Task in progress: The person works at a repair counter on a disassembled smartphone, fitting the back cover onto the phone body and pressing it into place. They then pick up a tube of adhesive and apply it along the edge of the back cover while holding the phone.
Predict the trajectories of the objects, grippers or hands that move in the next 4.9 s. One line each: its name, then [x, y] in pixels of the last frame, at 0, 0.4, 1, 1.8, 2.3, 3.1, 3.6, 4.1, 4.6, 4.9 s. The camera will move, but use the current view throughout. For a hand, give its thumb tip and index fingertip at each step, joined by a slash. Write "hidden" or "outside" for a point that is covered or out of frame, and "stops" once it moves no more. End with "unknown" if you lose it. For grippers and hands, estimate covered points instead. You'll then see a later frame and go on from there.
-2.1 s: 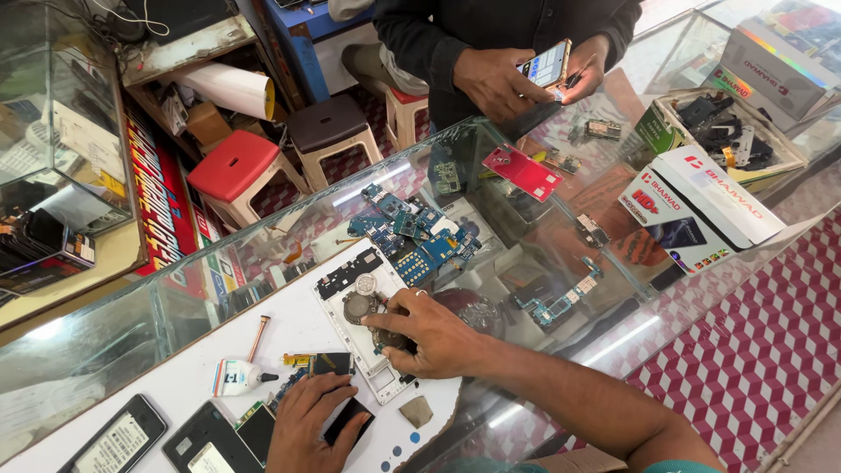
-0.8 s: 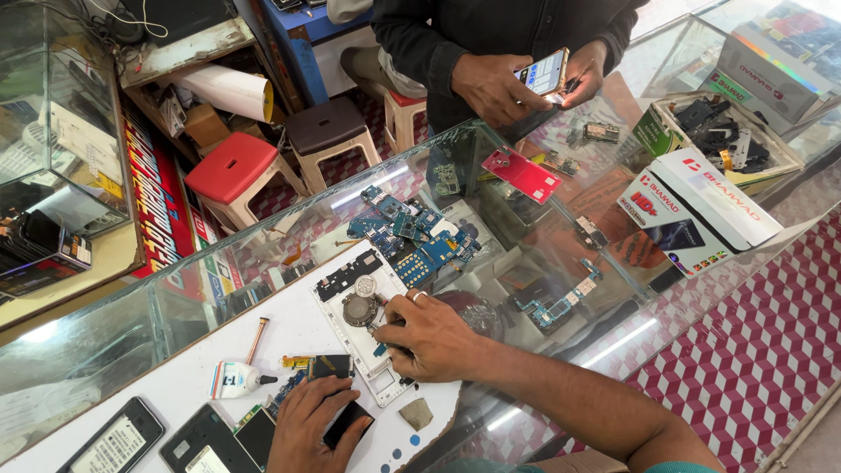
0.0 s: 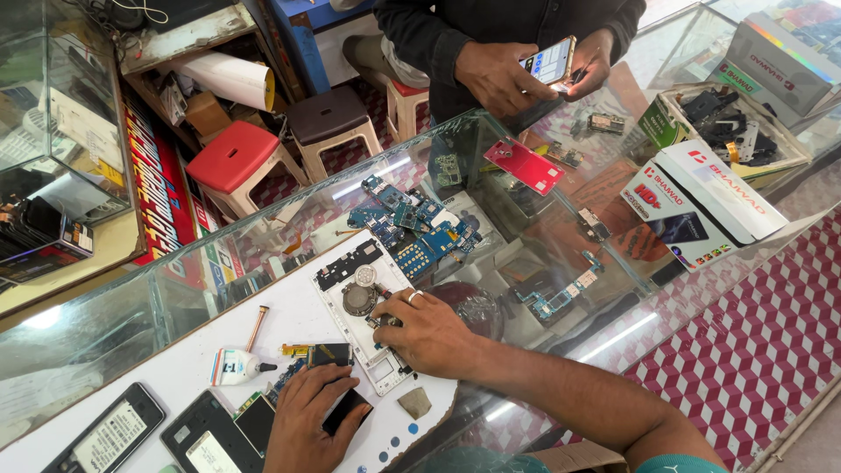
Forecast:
red and black screwdriver: [386, 294] [387, 296] [387, 297] [383, 294] [407, 304] stops
small copper and black circuit board: [593, 225] [593, 225] [593, 225] [593, 225] [593, 225] [638, 189] [589, 174] [478, 179] stops
right hand: [393, 345]/[380, 340] [394, 341]/[376, 337] [391, 342]/[377, 334] [384, 349]/[375, 327] [400, 323]/[398, 293] [661, 194]/[637, 188] [596, 181]/[598, 174] [477, 191]/[478, 177] [438, 209]/[449, 165] [457, 216]/[470, 171]

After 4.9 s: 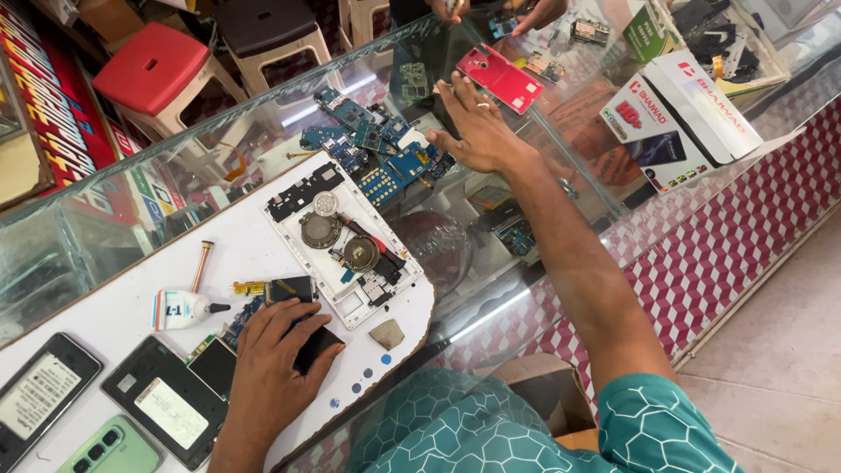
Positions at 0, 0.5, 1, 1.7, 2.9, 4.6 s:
right hand: [428, 135]/[443, 83] [524, 61]/[512, 31] [471, 81]/[457, 76] [459, 56]/[448, 44] [420, 105]/[442, 19] unknown

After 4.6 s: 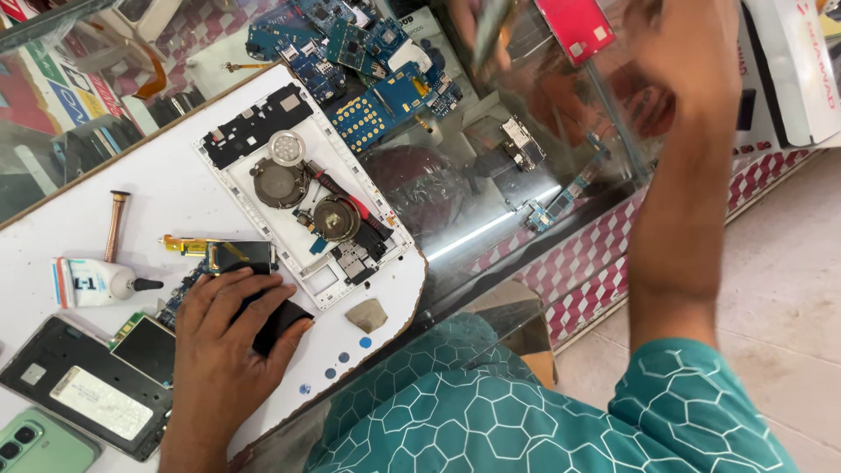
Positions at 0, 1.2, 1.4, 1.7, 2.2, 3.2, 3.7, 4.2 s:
small copper and black circuit board: [522, 142] [551, 106] [551, 104] [552, 103] [580, 114] hidden hidden [563, 120]
left hand: [306, 324]/[288, 291] [308, 339]/[289, 306] [309, 340]/[290, 306] [308, 341]/[289, 306] [307, 341]/[290, 306] [310, 350]/[292, 313] [312, 345]/[296, 307] [312, 345]/[296, 303]

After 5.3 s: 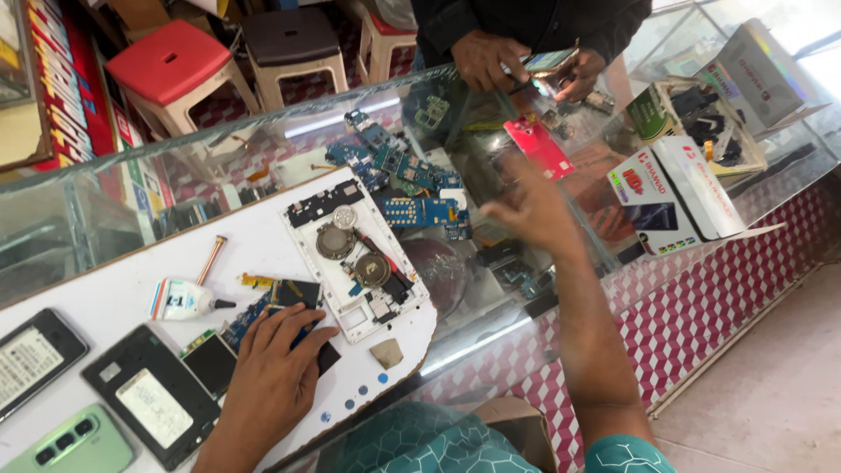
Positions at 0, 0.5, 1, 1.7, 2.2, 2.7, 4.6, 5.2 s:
left hand: [310, 361]/[330, 332] [323, 358]/[324, 336] [307, 355]/[301, 326] [320, 360]/[312, 328] [325, 358]/[315, 325] [328, 360]/[317, 327] outside outside
right hand: [485, 212]/[509, 157] [472, 218]/[480, 176] [418, 221]/[415, 170] [420, 225]/[431, 193] [435, 212]/[441, 182] [433, 218]/[437, 187] unknown

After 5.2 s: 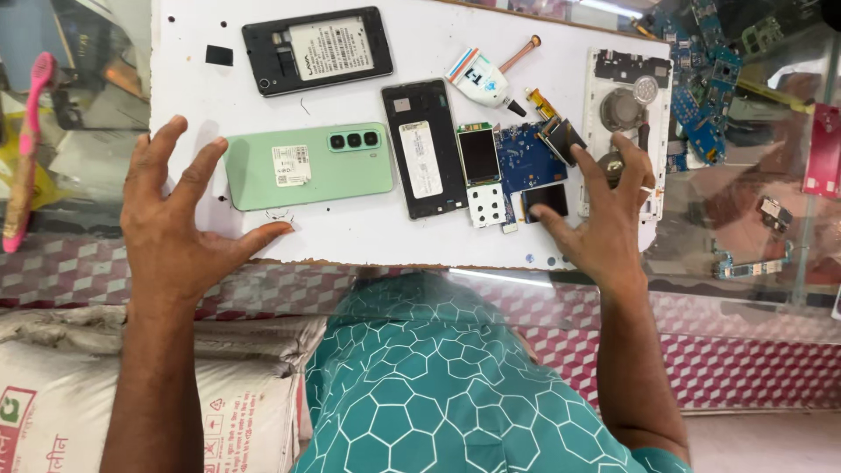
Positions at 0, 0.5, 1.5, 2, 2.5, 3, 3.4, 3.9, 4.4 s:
mint green smartphone: [310, 166] [310, 166] [310, 166] [310, 166] [310, 166] [310, 166] [331, 147] [325, 131] [510, 100]
left hand: [288, 229]/[223, 144] [319, 205]/[314, 129] [294, 190]/[303, 144] [292, 162]/[291, 140] [294, 156]/[290, 125] [283, 140]/[281, 118] [303, 184]/[293, 127] [323, 181]/[319, 85] [516, 120]/[511, 86]
right hand: [539, 214]/[581, 153] [610, 183]/[629, 155] [619, 178]/[642, 161] [536, 181]/[548, 142] [532, 187]/[541, 146] [530, 185]/[539, 152] [529, 184]/[539, 152] [519, 182]/[532, 144] [520, 166]/[534, 119]

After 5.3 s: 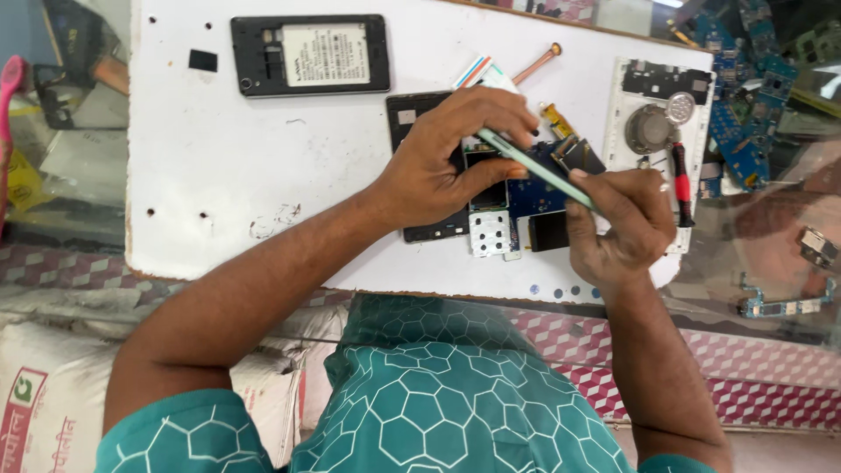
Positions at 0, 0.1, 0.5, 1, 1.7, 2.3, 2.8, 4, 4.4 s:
mint green smartphone: [536, 169] [538, 172] [524, 187] [518, 202] [522, 194] [575, 135] [518, 157] [505, 151] [504, 140]
left hand: [522, 178]/[527, 135] [517, 175]/[524, 142] [527, 194]/[530, 171] [523, 211]/[525, 191] [513, 197]/[514, 177] [511, 173]/[525, 110] [517, 215]/[530, 125] [522, 216]/[529, 99] [519, 203]/[520, 91]
right hand: [567, 192]/[578, 174] [569, 193]/[574, 178] [559, 206]/[578, 192] [554, 225]/[572, 215] [562, 218]/[590, 203] [640, 155]/[621, 153] [583, 189]/[548, 172] [510, 263]/[537, 180] [524, 257]/[542, 189]

